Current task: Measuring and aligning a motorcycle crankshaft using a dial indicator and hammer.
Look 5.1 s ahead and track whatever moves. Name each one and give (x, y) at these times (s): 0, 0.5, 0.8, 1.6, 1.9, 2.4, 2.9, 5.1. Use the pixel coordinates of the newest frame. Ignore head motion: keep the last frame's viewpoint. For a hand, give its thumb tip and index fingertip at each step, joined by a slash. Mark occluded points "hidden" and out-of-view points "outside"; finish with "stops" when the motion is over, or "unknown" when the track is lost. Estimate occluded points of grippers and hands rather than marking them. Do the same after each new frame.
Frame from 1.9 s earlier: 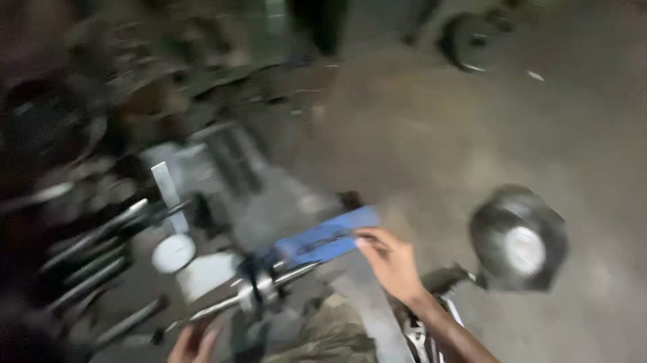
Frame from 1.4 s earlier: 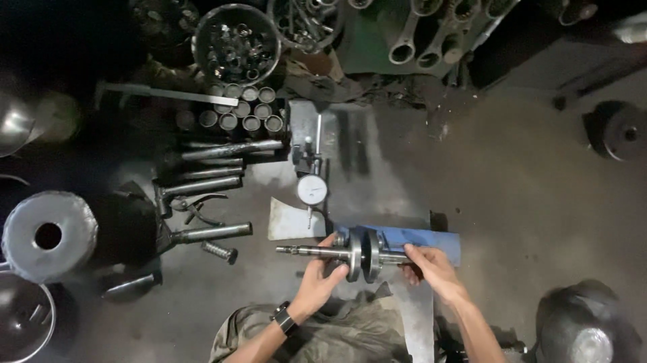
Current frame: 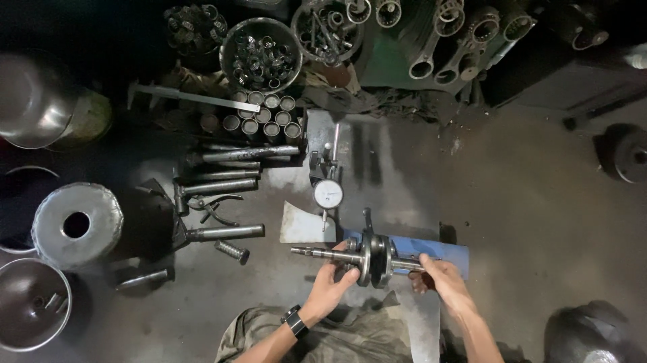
large steel-handled hammer: (241, 154) (241, 154) (241, 154) (241, 154) (241, 154) (241, 154) (257, 165) (194, 271)
left hand: (357, 271)/(347, 243) (357, 272)/(348, 244) (357, 272)/(347, 244) (355, 271)/(348, 243) (343, 270)/(343, 252) (274, 170)/(271, 156) (258, 166)/(267, 148) (194, 332)/(186, 333)
right hand: (421, 259)/(414, 276) (416, 271)/(413, 254) (419, 264)/(413, 269) (412, 271)/(408, 262) (455, 258)/(450, 250) unknown

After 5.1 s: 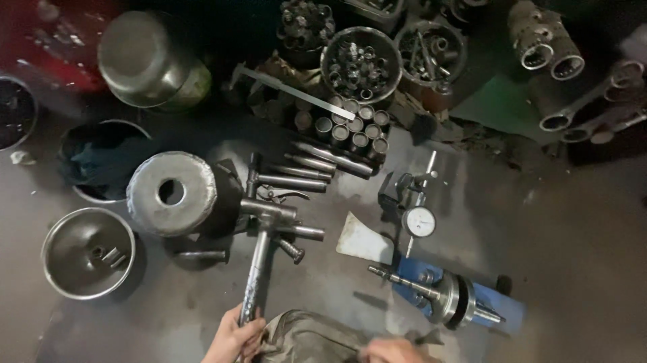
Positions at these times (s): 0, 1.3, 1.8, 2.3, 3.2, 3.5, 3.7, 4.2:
large steel-handled hammer: (260, 257) (325, 251) (303, 234) stops
dial indicator on magnetic stand: (419, 221) (419, 221) (419, 221) (419, 221) (424, 229) (420, 228) (411, 229) (432, 226)
left hand: (265, 324)/(257, 321) (319, 303)/(310, 302) (288, 291)/(287, 288) (381, 220)/(374, 205) (401, 206)/(423, 172) (401, 207)/(400, 190) (394, 208)/(393, 205) (436, 202)/(440, 210)
right hand: (368, 355)/(360, 350) (332, 247)/(332, 243) (286, 261)/(291, 246) (489, 290)/(490, 277) (514, 331)/(504, 322) (486, 318)/(476, 311) (481, 317)/(471, 310) (494, 318)/(483, 310)

